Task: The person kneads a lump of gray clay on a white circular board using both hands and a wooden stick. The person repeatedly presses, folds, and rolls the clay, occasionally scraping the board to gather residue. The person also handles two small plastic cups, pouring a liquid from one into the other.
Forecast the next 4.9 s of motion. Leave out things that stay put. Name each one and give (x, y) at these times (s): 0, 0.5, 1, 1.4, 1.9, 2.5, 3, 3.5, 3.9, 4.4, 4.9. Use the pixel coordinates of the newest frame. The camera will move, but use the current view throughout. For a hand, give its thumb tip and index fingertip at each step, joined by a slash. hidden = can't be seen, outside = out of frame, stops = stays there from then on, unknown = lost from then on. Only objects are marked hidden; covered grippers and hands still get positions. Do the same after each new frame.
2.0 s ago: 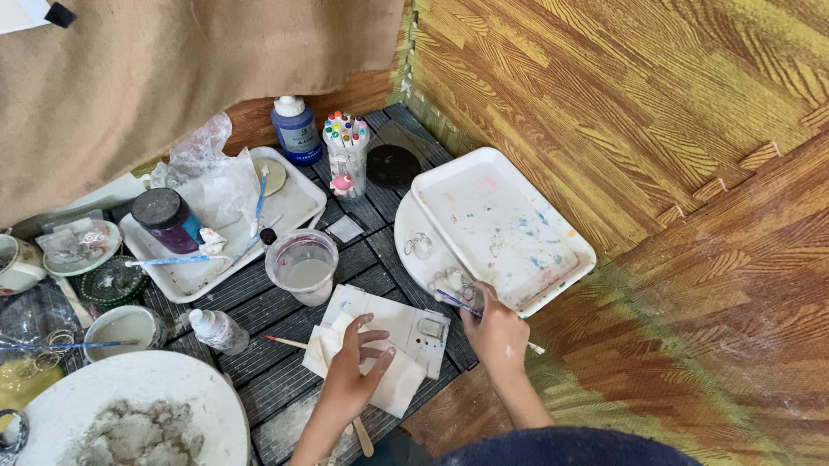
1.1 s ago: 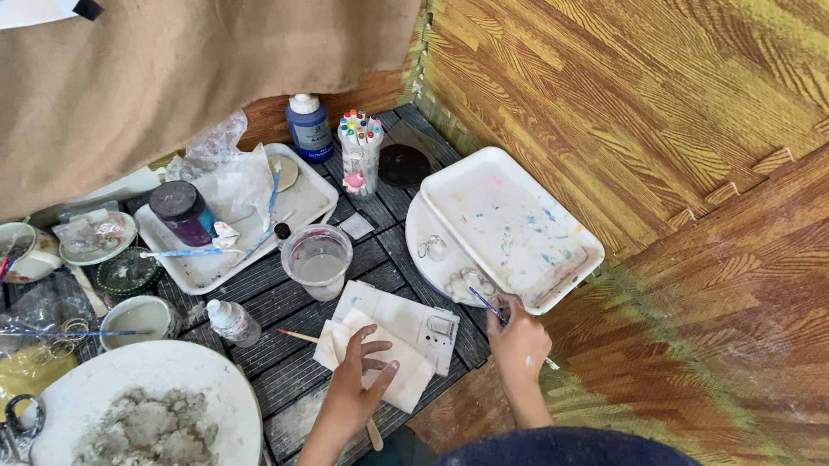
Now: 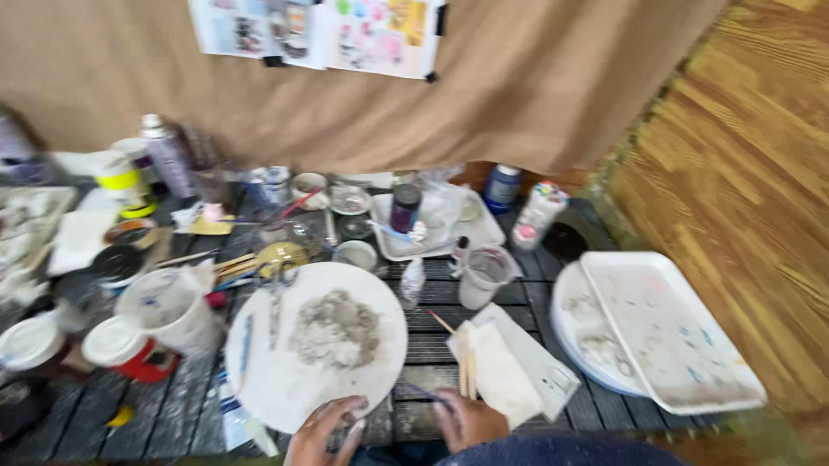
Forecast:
large crumbly mass of gray clay: (334, 330) (334, 330) (296, 353) (291, 345) (284, 354) (260, 357) (267, 355) (257, 354) (271, 350) (278, 352) (261, 371)
thin purple paintbrush: (430, 395) (373, 409) (379, 390) (374, 395) (383, 309) (236, 298) (236, 298) (236, 298) hidden hidden hidden
left hand: (357, 428)/(361, 398) (334, 416)/(309, 351) (321, 397)/(300, 348) (314, 382)/(302, 350) (314, 381)/(296, 353) (207, 402)/(198, 369) (210, 413)/(198, 385) (208, 419)/(202, 392) (174, 432)/(184, 395) (184, 416)/(191, 388) (211, 407)/(202, 383)
right hand: (438, 407)/(436, 391) (404, 442)/(382, 432) (404, 421)/(387, 411) (396, 419)/(380, 409) (383, 303)/(390, 292) (276, 357)/(268, 318) (249, 371)/(261, 340) (235, 382)/(260, 347) (233, 398)/(231, 354) (243, 364)/(251, 339) (284, 328)/(282, 314)

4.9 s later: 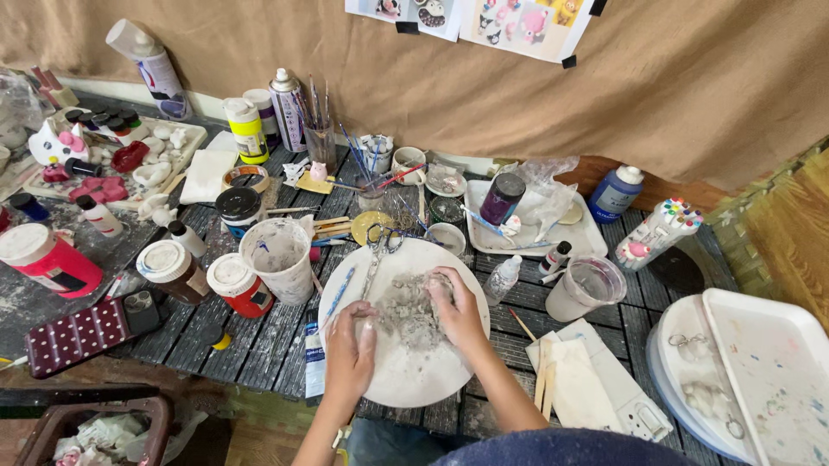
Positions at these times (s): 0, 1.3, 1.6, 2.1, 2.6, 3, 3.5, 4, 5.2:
small lump of gray clay: (440, 287) (478, 337) (472, 348) (472, 346) (448, 264) (432, 258) (451, 273) stops
left hand: (370, 326)/(365, 304) (488, 341)/(485, 310) (484, 345)/(481, 296) (422, 309)/(437, 284) (370, 278)/(369, 272) (383, 283)/(380, 277) (414, 320)/(405, 292) (406, 320)/(391, 294) (394, 311)/(396, 300)
right hand: (433, 283)/(433, 271) (495, 322)/(474, 320) (446, 340)/(443, 322) (473, 328)/(464, 319) (429, 268)/(453, 255) (418, 256)/(436, 247) (431, 269)/(453, 261) (434, 271)/(448, 255) (434, 271)/(450, 262)

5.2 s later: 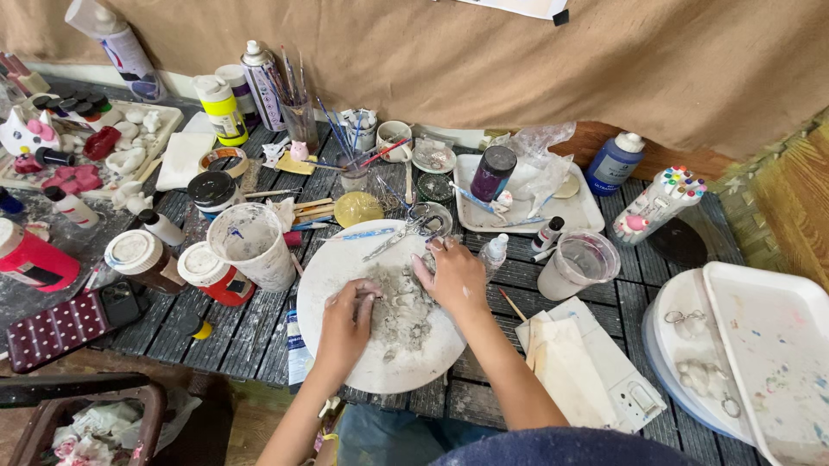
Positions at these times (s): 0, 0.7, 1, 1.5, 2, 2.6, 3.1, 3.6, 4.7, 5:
white round board: (382, 306) (382, 306) (382, 306) (377, 332) stops
large crumbly mass of gray clay: (399, 308) (407, 307) (407, 314) (400, 326) (400, 326) (400, 326) (400, 326) (400, 326) (400, 331) (401, 333)
small lump of gray clay: (427, 261) (441, 258) (440, 263) (440, 286) (446, 299) (439, 287) stops
metal scissors: (404, 233) (404, 233) (404, 233) (404, 233) (427, 253) (413, 249) (527, 339) (494, 333) stops
flat wooden stick: (533, 371) (533, 371) (533, 371) (533, 371) (533, 371) (533, 371) (531, 367) (530, 364) (448, 328) (438, 328)
left hand: (373, 300)/(374, 289) (413, 323)/(386, 270) (409, 329)/(383, 279) (378, 289)/(377, 269) (391, 272)/(384, 267) (369, 284)/(362, 282) (464, 393)/(459, 357) (394, 363)/(382, 324) (418, 395)/(376, 299) (420, 399)/(377, 297)
right hand: (415, 257)/(432, 246) (426, 262)/(432, 244) (429, 269)/(434, 259) (424, 284)/(429, 276) (433, 289)/(432, 276) (499, 322)/(493, 308) (520, 377)/(520, 358) (531, 379)/(547, 367) (453, 334)/(446, 324) (431, 327)/(430, 321)

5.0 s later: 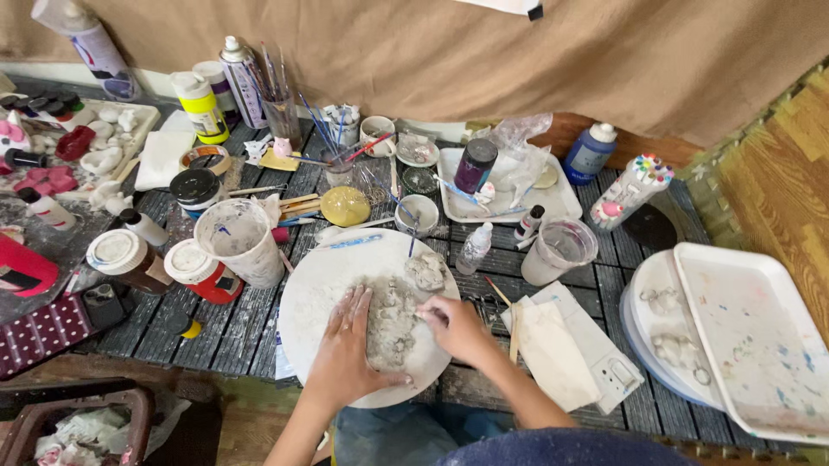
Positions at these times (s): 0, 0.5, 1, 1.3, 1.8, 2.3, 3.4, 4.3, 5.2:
large crumbly mass of gray clay: (389, 318) (387, 318) (383, 311) (378, 319) (374, 317) (376, 311) (372, 307) (372, 307) (355, 299)
flat wooden stick: (425, 315) (424, 307) (420, 321) (399, 336) (431, 362) (414, 351) (396, 355) (404, 363) (357, 324)
left hand: (409, 383)/(363, 286) (410, 368)/(356, 287) (381, 332)/(352, 285) (380, 330)/(354, 287) (336, 311)/(347, 284) (327, 317)/(346, 288) (273, 349)/(319, 302) (283, 349)/(321, 305) (295, 356)/(328, 312)
right hand: (418, 313)/(416, 308) (443, 320)/(439, 313) (426, 327)/(425, 322) (397, 337)/(401, 335) (446, 370)/(449, 364) (437, 353)/(421, 349) (425, 363)/(407, 353) (423, 370)/(425, 365) (371, 328)/(383, 327)

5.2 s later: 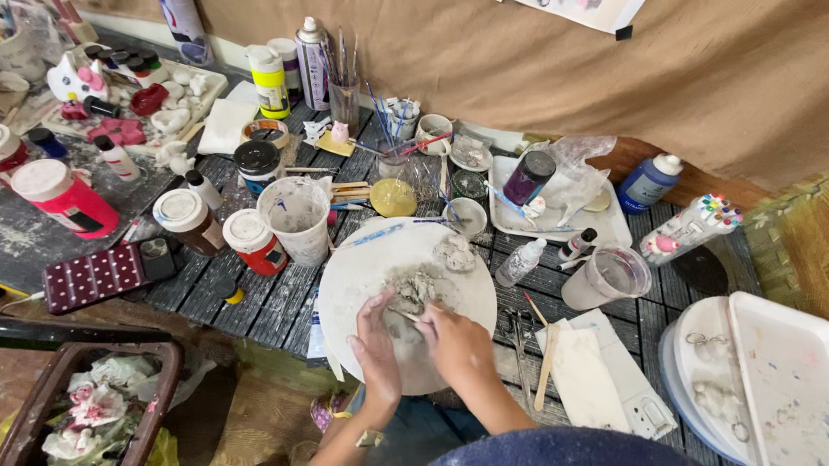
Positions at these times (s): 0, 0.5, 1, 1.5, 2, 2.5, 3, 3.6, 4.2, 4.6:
large crumbly mass of gray clay: (418, 291) (432, 271) stops
flat wooden stick: (409, 315) (420, 364) (414, 313) (428, 357) (425, 318) (423, 368) (441, 329) (464, 365) (459, 317) (482, 350)
left hand: (348, 335)/(381, 298) (363, 312)/(360, 282) (372, 319)/(366, 289) (375, 345)/(369, 304) (387, 363)/(384, 318) (379, 357)/(382, 324) (390, 365)/(390, 329) (345, 333)/(351, 316) (412, 379)/(419, 352) (395, 380)/(403, 351)
right hand: (419, 321)/(430, 322) (440, 373)/(442, 366) (423, 329)/(427, 321) (451, 371)/(448, 363) (436, 328)/(434, 313) (449, 387)/(444, 371) (461, 345)/(460, 332) (490, 375)/(484, 363) (489, 327)/(464, 312) (503, 355)/(501, 349)

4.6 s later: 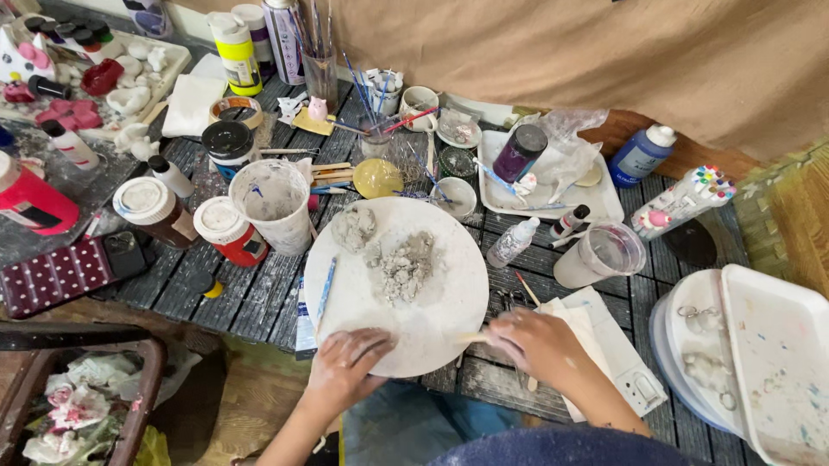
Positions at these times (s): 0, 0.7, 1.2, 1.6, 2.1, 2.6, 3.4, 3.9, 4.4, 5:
large crumbly mass of gray clay: (405, 267) (405, 267) (405, 267) (405, 267) (405, 267) (405, 267) (384, 265) (401, 249) (472, 251) (476, 284)
flat wooden stick: (474, 338) (467, 341) (455, 335) (443, 330) (435, 328) (427, 327) (441, 340) stops
left hand: (386, 373)/(393, 343) (379, 374)/(389, 345) (422, 373)/(424, 357) (422, 374)/(424, 353) (418, 371)/(420, 358) (401, 373)/(404, 363) (402, 372)/(406, 362) (394, 378)/(398, 365) (411, 399)/(394, 364) (420, 268)/(434, 251)
right hand: (496, 342)/(493, 336) (485, 341)/(479, 335) (435, 319)/(425, 307) (470, 338)/(460, 326) (445, 297)/(427, 282) (442, 337)/(435, 312) (381, 267)/(383, 246) (397, 240)/(404, 229) (488, 209)/(469, 220) (482, 233)/(458, 250)

